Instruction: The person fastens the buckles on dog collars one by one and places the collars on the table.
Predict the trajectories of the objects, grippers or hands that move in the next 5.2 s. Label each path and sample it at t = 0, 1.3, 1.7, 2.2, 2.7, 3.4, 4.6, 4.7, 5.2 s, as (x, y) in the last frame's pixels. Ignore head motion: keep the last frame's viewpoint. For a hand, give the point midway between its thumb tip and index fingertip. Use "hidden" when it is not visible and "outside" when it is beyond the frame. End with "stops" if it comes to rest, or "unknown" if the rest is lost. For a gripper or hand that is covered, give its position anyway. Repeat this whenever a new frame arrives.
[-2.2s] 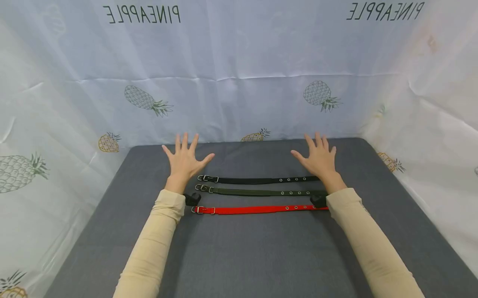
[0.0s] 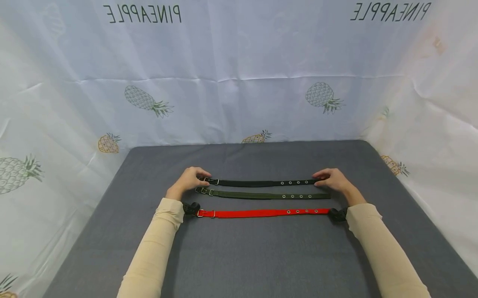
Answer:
black dog collar: (261, 184) (258, 173) (258, 172) (259, 165) (261, 160) (262, 162) (257, 183) (257, 185) (257, 195)
left hand: (208, 182) (202, 173) (200, 171) (199, 169) (200, 170) (206, 168) (231, 174) (234, 174) (239, 174)
right hand: (316, 182) (316, 173) (319, 169) (325, 166) (326, 162) (327, 158) (283, 168) (280, 170) (268, 174)

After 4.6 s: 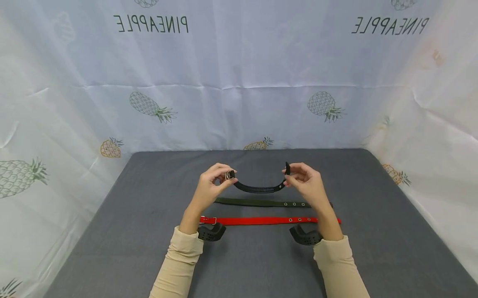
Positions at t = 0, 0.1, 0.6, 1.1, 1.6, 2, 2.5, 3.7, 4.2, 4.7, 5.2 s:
black dog collar: (261, 190) (261, 191) (260, 201) (263, 205) (268, 209) (268, 201) (264, 199) (263, 203) (262, 202) stops
left hand: (235, 180) (238, 180) (243, 180) (247, 180) (249, 180) (252, 185) (256, 187) (253, 184) (256, 184) (255, 181) (255, 179)
right hand: (286, 175) (283, 176) (271, 180) (271, 179) (266, 181) (265, 184) (262, 187) (258, 187) (262, 180) (260, 179) (261, 183)

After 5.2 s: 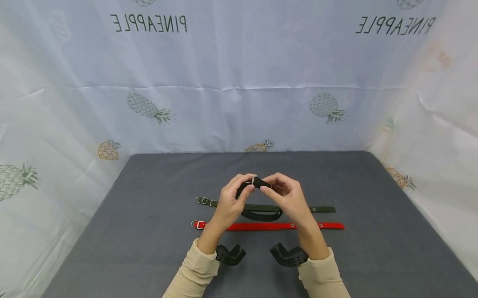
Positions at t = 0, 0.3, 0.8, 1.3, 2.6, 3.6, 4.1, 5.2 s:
black dog collar: (261, 211) (262, 210) (262, 208) (262, 207) (265, 209) (264, 203) (264, 200) (264, 195)
left hand: (256, 184) (258, 185) (257, 183) (257, 184) (259, 187) (254, 185) (248, 181) (245, 177)

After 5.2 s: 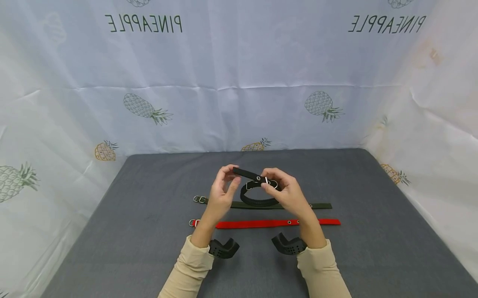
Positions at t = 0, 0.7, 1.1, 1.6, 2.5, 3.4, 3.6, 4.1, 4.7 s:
black dog collar: (260, 192) (257, 194) (256, 198) (253, 198) (253, 199) (252, 200) (253, 200) (253, 195) (253, 195)
left hand: (241, 175) (253, 187) (253, 185) (252, 184) (254, 191) (253, 189) (253, 189) (253, 185) (256, 190)
right hand: (262, 183) (258, 183) (256, 182) (254, 181) (254, 183) (258, 184) (261, 183) (269, 176) (264, 185)

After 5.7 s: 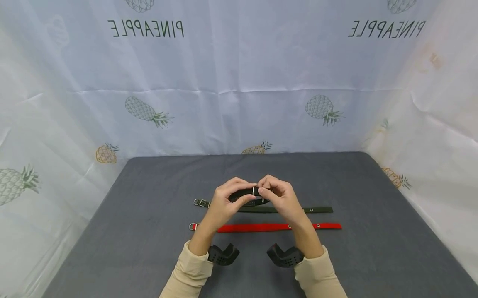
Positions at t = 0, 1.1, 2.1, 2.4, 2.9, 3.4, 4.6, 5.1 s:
black dog collar: (250, 196) (250, 196) (249, 194) (249, 194) (251, 194) (259, 189) (290, 177) (291, 181)
left hand: (255, 195) (252, 193) (245, 184) (245, 185) (242, 189) (226, 193) (205, 211) (203, 216)
right hand: (263, 197) (261, 192) (269, 194) (269, 196) (269, 196) (277, 195) (297, 190) (297, 192)

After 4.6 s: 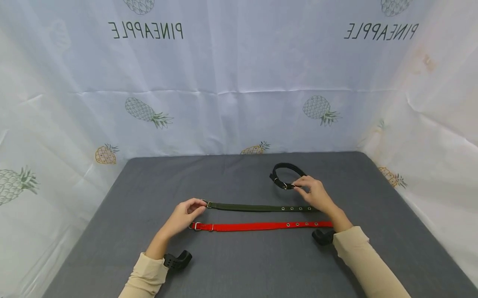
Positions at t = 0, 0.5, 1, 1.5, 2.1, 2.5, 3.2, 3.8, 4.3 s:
red dog collar: (264, 226) (264, 226) (264, 226) (264, 226) (264, 226) (265, 226) (263, 225) (261, 213) (260, 203)
left hand: (204, 210) (202, 215) (203, 218) (202, 221) (201, 226) (203, 230) (203, 231) (198, 213) (196, 200)
right hand: (295, 189) (295, 191) (295, 196) (304, 197) (322, 219) (322, 228) (321, 226) (321, 214) (324, 202)

